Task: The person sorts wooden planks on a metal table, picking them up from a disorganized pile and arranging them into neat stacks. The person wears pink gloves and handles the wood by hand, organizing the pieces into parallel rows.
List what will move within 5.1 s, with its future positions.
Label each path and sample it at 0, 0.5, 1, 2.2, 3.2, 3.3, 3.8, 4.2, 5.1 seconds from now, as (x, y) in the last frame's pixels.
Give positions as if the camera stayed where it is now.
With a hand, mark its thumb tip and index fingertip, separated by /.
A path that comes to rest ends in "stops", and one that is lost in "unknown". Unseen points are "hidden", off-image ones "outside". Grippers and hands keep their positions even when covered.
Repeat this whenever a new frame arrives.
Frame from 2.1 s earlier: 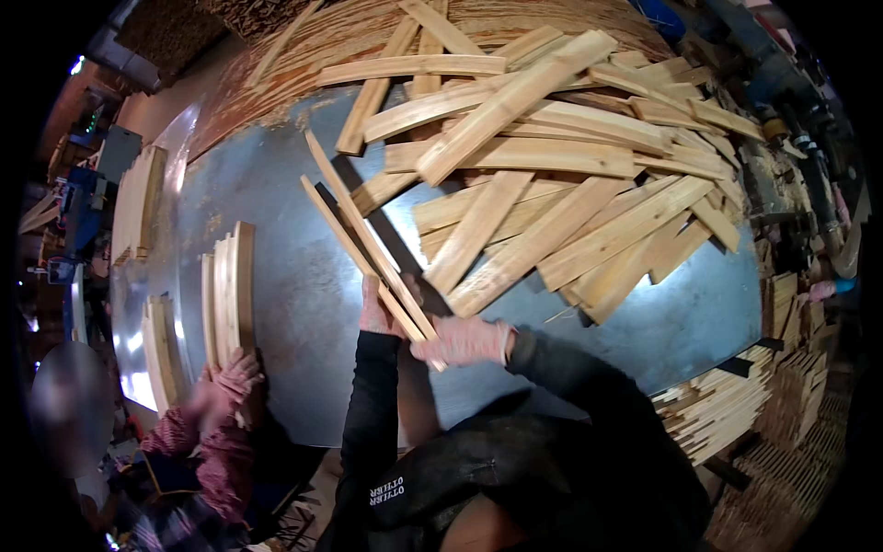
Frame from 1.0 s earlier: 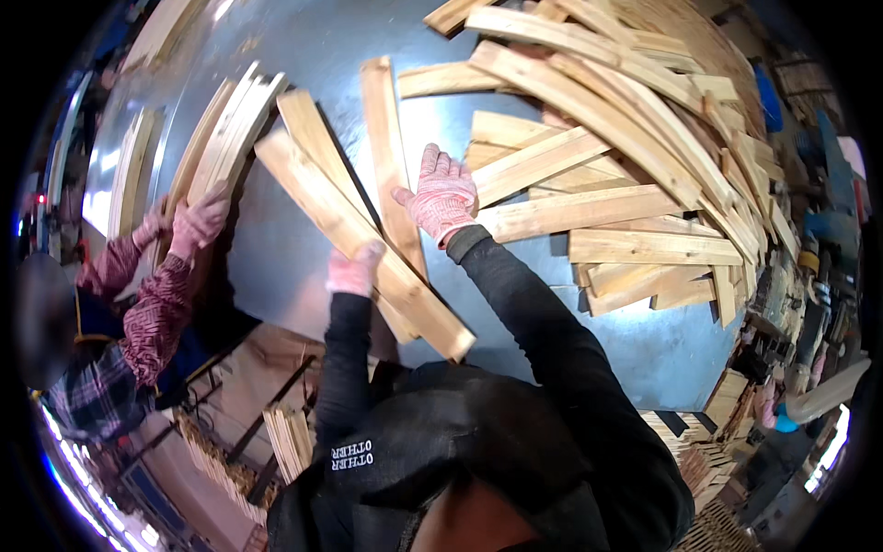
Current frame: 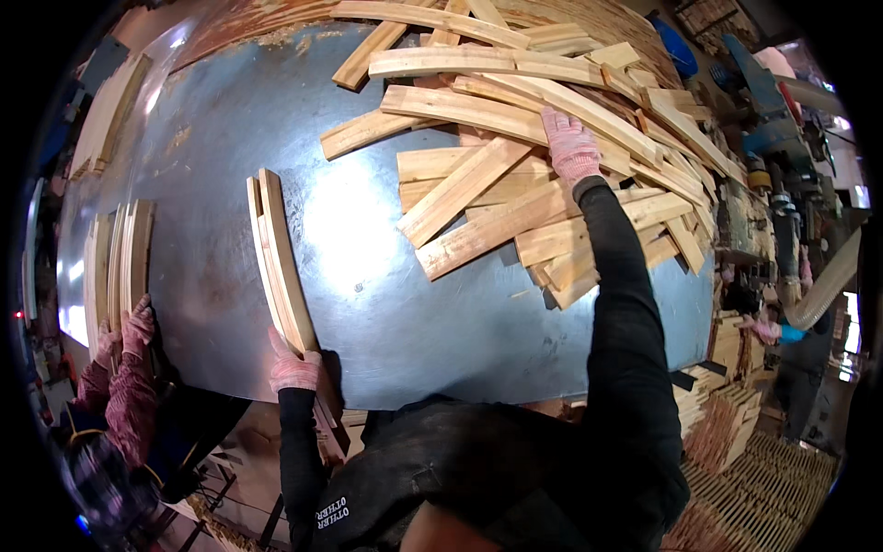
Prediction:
bunch of pale wooden planks: (284, 283) (317, 276) (313, 259) (280, 257) (263, 283) stops
pale wooden plank: (504, 121) (543, 116) (444, 196) (291, 249) hidden hidden hidden hidden hidden
pale wooden plank: hidden hidden (519, 188) (400, 214) hidden hidden hidden hidden hidden
brown wooden plank: hidden hidden hidden (484, 179) (388, 200) (321, 224) (186, 301) (198, 283) hidden
knotty wooden plank: hidden hidden hidden hidden (612, 147) (612, 147) (623, 168) (383, 363) (383, 363)
bunch of long wooden planks: hidden hidden hidden hidden hidden hidden hidden (602, 251) (462, 325)
left hand: (305, 353)/(262, 326) (354, 312)/(292, 308) (369, 310)/(331, 287) (308, 318)/(257, 305) (449, 310)/(393, 263) (366, 295)/(373, 288) (212, 367)/(193, 362) (459, 308)/(441, 240) (541, 250)/(543, 247)
right hand: (536, 133)/(535, 107) (425, 206)/(433, 185) (459, 225)/(463, 214) (373, 196)/(372, 193) (376, 236)/(393, 177) (371, 217)/(388, 161) (560, 166)/(562, 146) (602, 150)/(610, 140) (597, 314)/(614, 263)

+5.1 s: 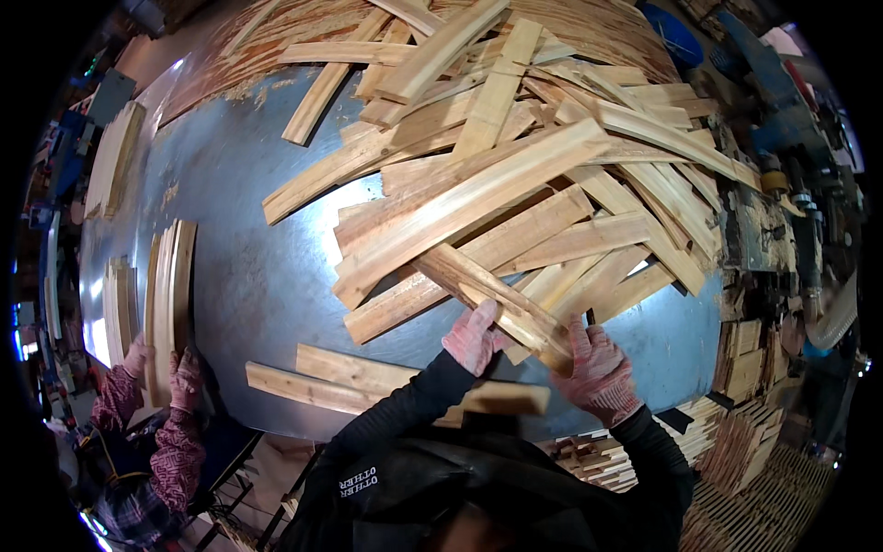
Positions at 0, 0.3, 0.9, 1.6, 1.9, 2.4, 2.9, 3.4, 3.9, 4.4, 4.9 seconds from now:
knotty wooden plank: (345, 399) (345, 399) (345, 399) (345, 399) (345, 399) (345, 399) (345, 399) (345, 399) (345, 399) (304, 418) (324, 386)
bunch of long wooden planks: (414, 382) (414, 382) (414, 382) (404, 392) (415, 387) (407, 381) (419, 390) (381, 401) (360, 389) (265, 357) (310, 323)
dark streaked wooden plank: (497, 304) (493, 339) (307, 307) hidden hidden hidden hidden hidden hidden hidden hidden
reddish edged wooden plank: (469, 200) (469, 200) (437, 165) (392, 204) (430, 211) (417, 373) (419, 381) (386, 393) hidden hidden hidden
tan wooden plank: hidden hidden hidden hidden hidden (465, 253) (431, 310) (342, 133) hidden hidden hidden
left hand: (486, 304)/(499, 296) (457, 311)/(464, 305) (286, 287)/(289, 275) (358, 414)/(350, 367) (356, 392)/(347, 360) (375, 372)/(371, 367) (366, 392)/(368, 379) (331, 421)/(332, 403) (301, 480)/(281, 457) (318, 437)/(296, 425) (330, 397)/(295, 389)
right hand: (550, 374)/(574, 318) (541, 288)/(546, 220) (459, 194)/(471, 148) (449, 250)/(457, 190) (472, 238)/(484, 186) (438, 399)/(431, 371) (553, 315)/(530, 292) (388, 193)/(393, 163) (409, 277)/(402, 242) (407, 402)/(399, 361) (417, 364)/(432, 310)

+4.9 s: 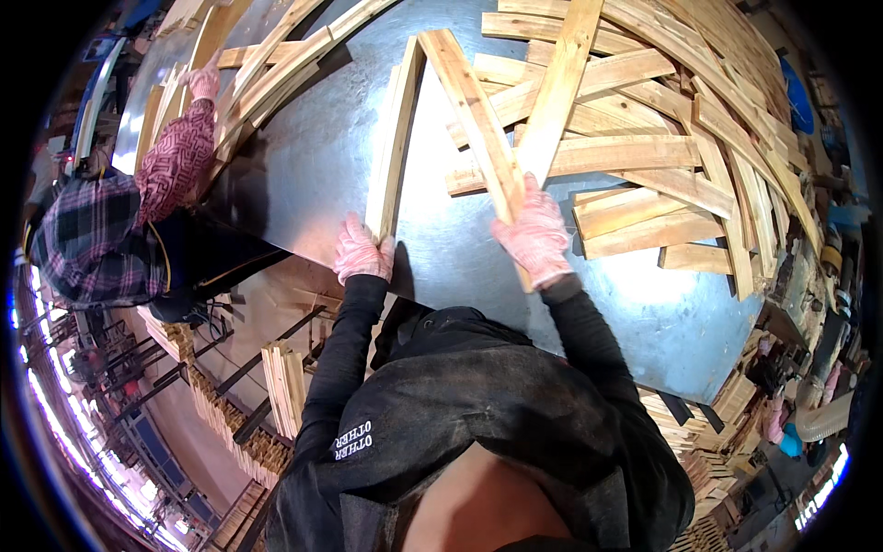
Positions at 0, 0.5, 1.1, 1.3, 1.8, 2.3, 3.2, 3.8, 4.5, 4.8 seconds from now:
knotty wooden plank: (480, 138) (392, 203) (446, 171) hidden hidden hidden hidden hidden hidden hidden
bunch of long wooden planks: (395, 152) (389, 178) (389, 178) (389, 178) (389, 178) (389, 178) (389, 178) (389, 178) (381, 171) (388, 155)
yellowish wooden plank: (561, 83) (569, 83) (459, 145) (338, 81) (330, 152) (333, 151) (312, 136) (323, 132) (310, 160) (310, 160)
reddish wooden plank: hidden hidden (580, 48) (579, 51) (521, 104) (521, 104) (521, 104) (521, 104) (539, 157) (447, 152)
yellow brown wooden plank: hidden hidden hidden hidden (574, 3) (531, 0) (347, 87) (338, 130) (323, 157) (323, 157)
left hand: (385, 232)/(349, 212) (407, 204)/(401, 196) (453, 181)/(448, 162) (319, 184)/(297, 161) (322, 236)/(300, 221) (325, 238)/(305, 221) (313, 192)/(302, 184) (318, 214)/(291, 186) (383, 246)/(367, 216) (381, 220)/(366, 203)
right hand: (498, 223)/(533, 177) (539, 108)/(607, 83) (565, 124)/(605, 74) (590, 122)/(608, 88) (590, 109)/(585, 66) (512, 13)/(496, 3) (388, 116)/(404, 64) (440, 122)/(463, 74) (605, 226)/(612, 166) (423, 183)/(435, 155)

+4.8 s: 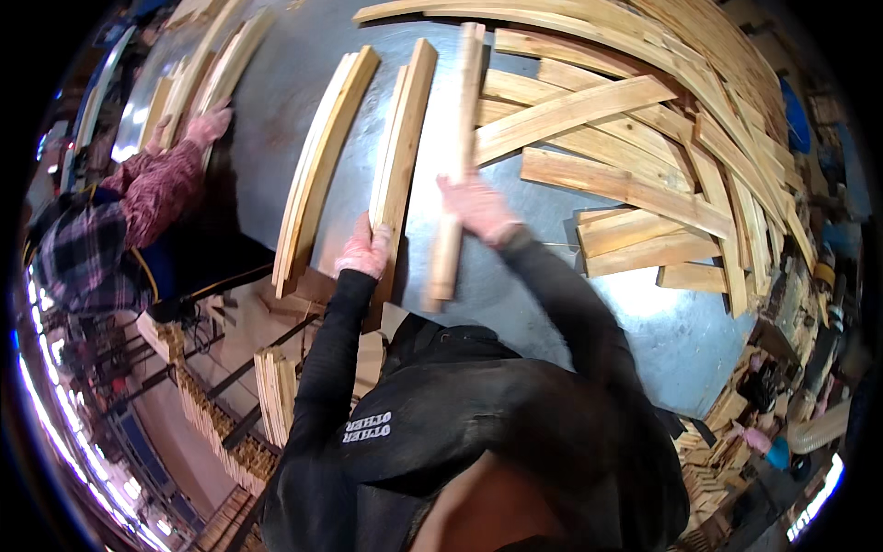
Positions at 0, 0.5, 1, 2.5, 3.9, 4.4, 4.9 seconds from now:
bunch of long wooden planks: (397, 166) (397, 155) (403, 156) (395, 177) (414, 169) (414, 169) (421, 167)
yellowish wooden plank: (320, 166) (320, 166) (320, 166) (320, 166) (339, 134) (333, 165) (333, 165)
reddish wooden plank: (458, 166) (414, 152) hidden hidden hidden hidden hidden
pale wooden plank: (566, 116) (542, 147) (426, 153) hidden hidden hidden hidden
tan wooden plank: (628, 188) (628, 188) (628, 188) (532, 183) hidden hidden hidden
knotty yellow wooden plank: hidden hidden (573, 125) (573, 125) (594, 122) (575, 156) (445, 160)
yellowish wooden plank: hidden hidden hidden hidden (665, 216) (665, 216) (636, 201)
left hand: (387, 229)/(372, 212) (399, 253)/(350, 218) (409, 255)/(354, 211) (421, 262)/(371, 221) (343, 209)/(305, 177) (547, 214)/(540, 198) (409, 239)/(381, 202)
right hand: (433, 195)/(445, 168) (504, 180)/(485, 154) (438, 223)/(431, 184) (544, 205)/(525, 157) (550, 119)/(569, 90) (620, 249)/(628, 171) (629, 214)/(616, 160)

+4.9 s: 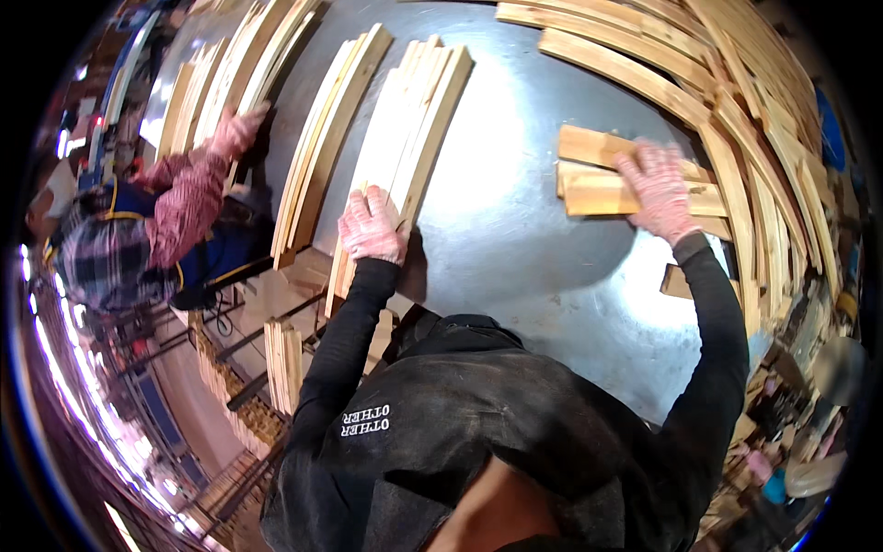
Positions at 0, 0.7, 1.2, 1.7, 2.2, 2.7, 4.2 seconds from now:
bunch of long wooden planks: (403, 152) (383, 185) (383, 185) (383, 185) (383, 185) (383, 185) (371, 116)
yellowish wooden plank: (642, 197) (551, 199) (558, 140) (479, 178) (478, 176) (444, 148) hidden
tan wooden plank: (628, 152) (628, 152) (628, 152) (577, 187) (516, 182) (465, 154) hidden
pale wooden plank: hidden (524, 204) (524, 204) (524, 204) (524, 204) (573, 200) (467, 112)
left hand: (399, 222)/(370, 185) (550, 234)/(514, 202) (533, 222)/(548, 181) (469, 210)/(473, 202) (475, 227)/(451, 209) (445, 241)/(409, 207) (393, 121)/(388, 95)
right hand: (637, 212)/(624, 151) (550, 206)/(570, 164) (589, 80)/(640, 1) (627, 220)/(637, 184) (518, 223)/(524, 205) (565, 209)/(588, 178) (457, 90)/(485, 72)

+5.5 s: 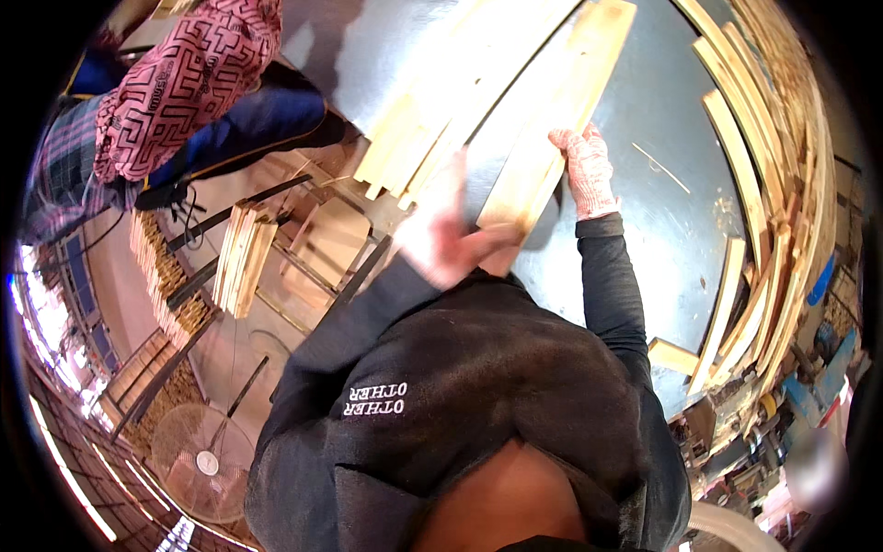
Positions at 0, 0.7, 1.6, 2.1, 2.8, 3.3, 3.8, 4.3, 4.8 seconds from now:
bunch of long wooden planks: (448, 90) (448, 90) (448, 90) (488, 36) (515, 67) stops
pale wooden plank: (559, 131) (568, 84) outside outside (441, 4) (441, 4) (441, 4) (441, 4) hidden
knotty yellow wooden plank: (717, 315) (717, 315) (717, 315) (717, 315) (716, 315) (650, 283) (646, 256) (634, 273) (609, 243)
brown wooden plank: hidden hidden hidden hidden (745, 332) (737, 323) (685, 271) (647, 225) (627, 183)
pair of wooden planks: hidden hidden hidden hidden (781, 339) (781, 339) (781, 339) (771, 260) (706, 265)
left hand: (504, 233)/(482, 172) (514, 235)/(488, 153) (372, 75)/(352, 61) (363, 43)/(339, 31) (600, 181)/(603, 156) (649, 265)/(642, 255) (643, 238)/(634, 240) (636, 247)/(630, 238) (622, 189)/(607, 176)
right hand: (556, 129)/(557, 117) (532, 93)/(514, 79) (548, 104)/(578, 93) (504, 105)/(517, 87) (703, 284)/(714, 289) (731, 321)/(749, 316) (646, 330)/(669, 315) (748, 295)/(780, 283) (675, 311)/(711, 299)

